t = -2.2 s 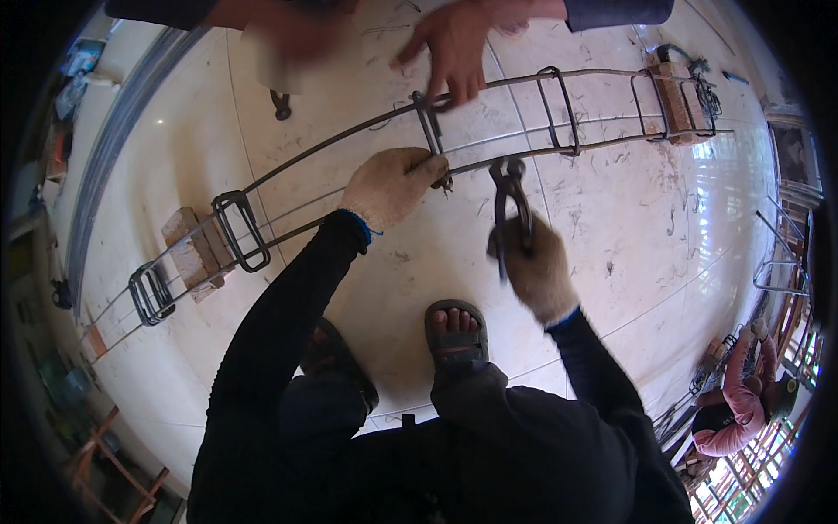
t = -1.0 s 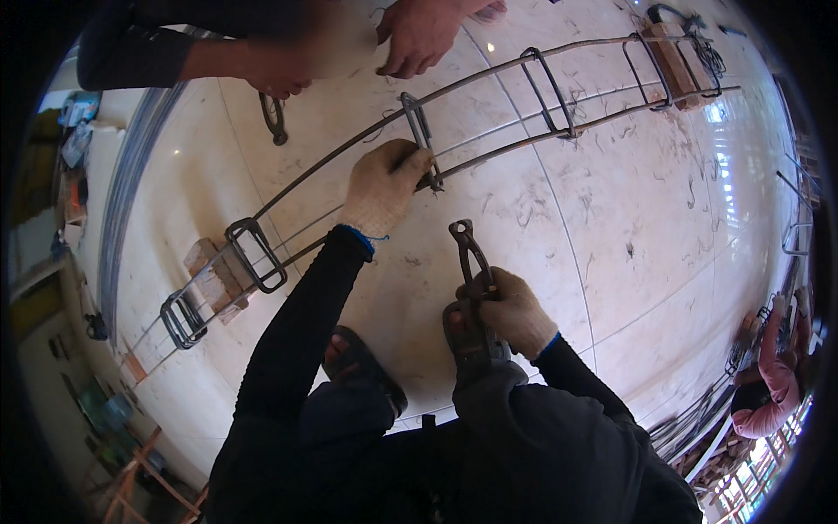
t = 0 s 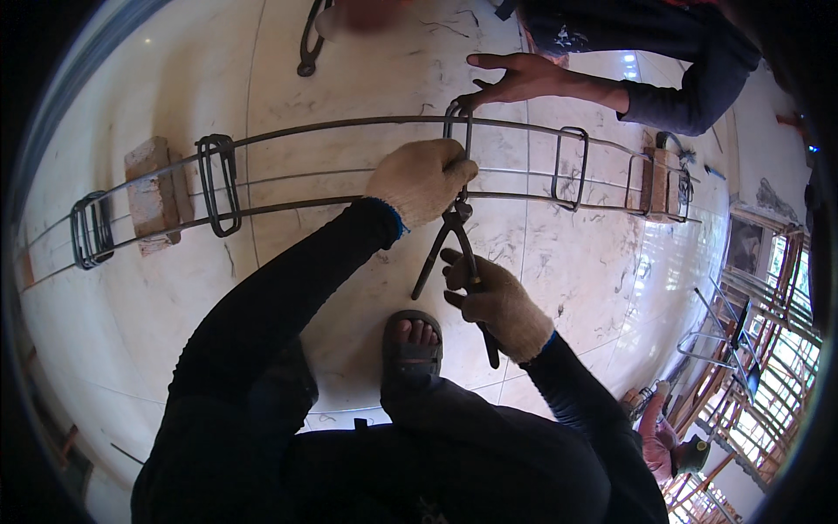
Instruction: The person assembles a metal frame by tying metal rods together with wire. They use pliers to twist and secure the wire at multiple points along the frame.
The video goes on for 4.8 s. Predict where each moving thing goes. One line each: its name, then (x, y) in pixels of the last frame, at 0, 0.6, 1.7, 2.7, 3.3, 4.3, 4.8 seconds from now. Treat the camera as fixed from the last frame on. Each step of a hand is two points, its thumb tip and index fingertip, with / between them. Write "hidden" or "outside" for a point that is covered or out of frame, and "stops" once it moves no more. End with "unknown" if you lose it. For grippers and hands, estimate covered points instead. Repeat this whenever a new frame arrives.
long steel pincer pliers with yellow-marked handles: (456, 259) (466, 267) (462, 267) (449, 277) (429, 259) (439, 261) (436, 264)
left hand: (473, 166)/(452, 175) (470, 167)/(451, 175) (469, 164)/(450, 173) (446, 216)/(436, 239) (445, 217)/(434, 238) (440, 158)/(414, 163) (448, 159)/(432, 170)
right hand: (462, 307)/(446, 281) (464, 292)/(445, 262) (452, 258)/(447, 266) (463, 255)/(442, 263) (424, 307)/(434, 286) (437, 289)/(416, 305) (436, 295)/(406, 294)

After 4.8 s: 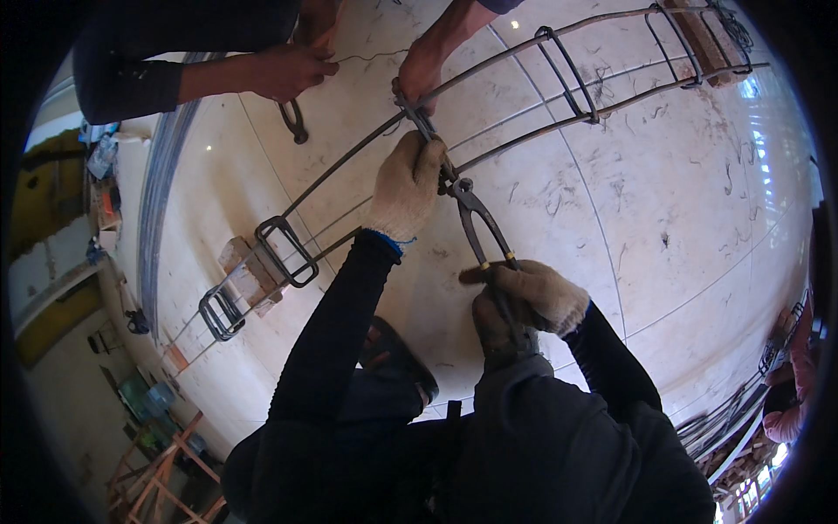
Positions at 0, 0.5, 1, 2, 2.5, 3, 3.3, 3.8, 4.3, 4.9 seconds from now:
long steel pincer pliers with yellow-marked handles: (487, 241) (485, 244) (484, 242) (497, 239) (495, 241) (490, 246) (493, 243) (502, 239) (503, 243) (589, 233)
left hand: (437, 142)/(437, 157) (438, 144)/(436, 156) (440, 142)/(436, 153) (509, 207)/(515, 233) (503, 212)/(526, 227) (497, 222)/(513, 237) (498, 210)/(510, 240) (514, 207)/(521, 222) (500, 205)/(497, 219) (371, 274)/(371, 246)
right hand: (490, 274)/(472, 278) (508, 304)/(476, 258) (489, 272)/(473, 268) (500, 299)/(512, 273) (516, 292)/(490, 291) (500, 290)/(482, 278) (495, 284)/(490, 278) (525, 281)/(498, 285) (514, 303)/(490, 283) (589, 269)/(599, 234)

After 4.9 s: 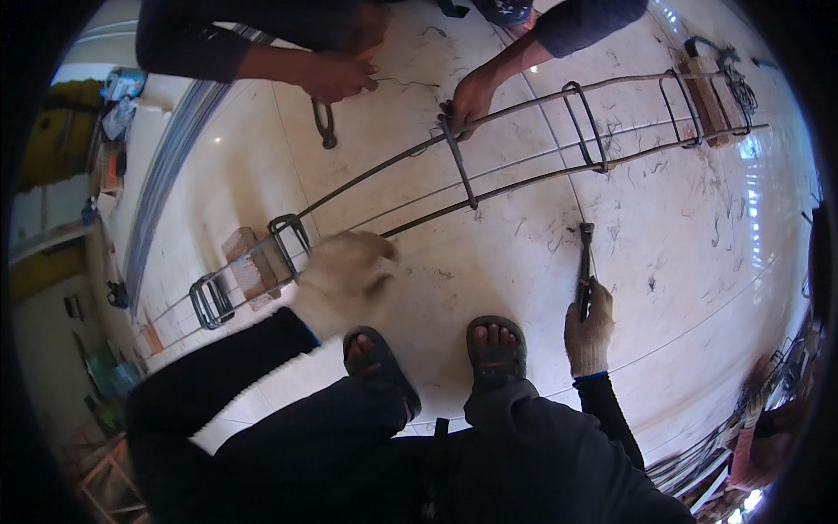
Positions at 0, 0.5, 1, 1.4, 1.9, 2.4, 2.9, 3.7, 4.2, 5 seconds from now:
long steel pincer pliers with yellow-marked handles: (584, 272) (602, 278) stops
small bunch of rectangular steel stirrups: (288, 248) (288, 248) (288, 248) (288, 248) (296, 247) (267, 262) (247, 271) stops
left hand: (384, 282)/(389, 255) (358, 171)/(343, 127) (375, 187)/(353, 149) (295, 247)/(285, 246) (297, 247)/(305, 248) (257, 258)/(259, 255) (349, 213)/(328, 172) (408, 129)/(412, 114) (411, 131)/(416, 122) (412, 131)/(415, 122)
right hand: (580, 305)/(592, 275) (520, 151)/(515, 130) (413, 341)/(400, 332) (476, 333)/(464, 324) (474, 330)/(463, 319) (468, 332)/(459, 322) (473, 300)/(470, 297) (404, 238)/(426, 235) (397, 241)/(422, 239) (399, 243)/(423, 236)

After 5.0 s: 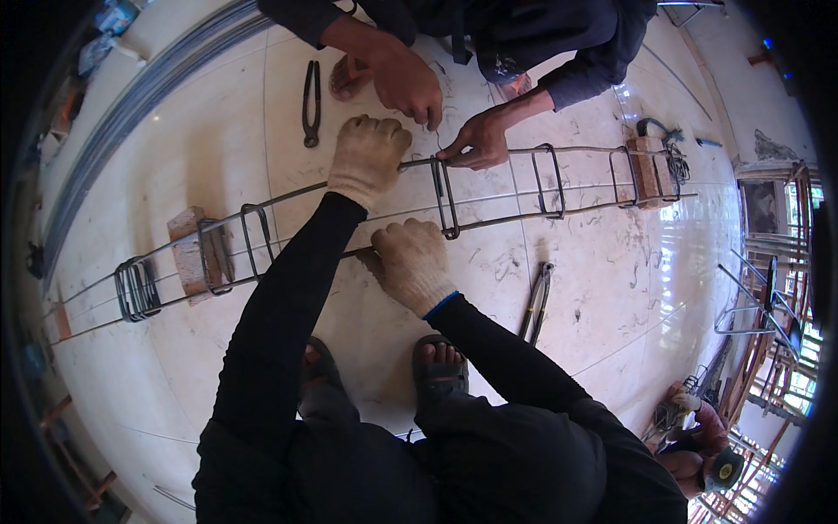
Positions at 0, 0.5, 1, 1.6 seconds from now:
left hand: (393, 152)/(399, 144) (392, 148)/(399, 136) (381, 179)/(389, 191) (412, 169)/(407, 161)

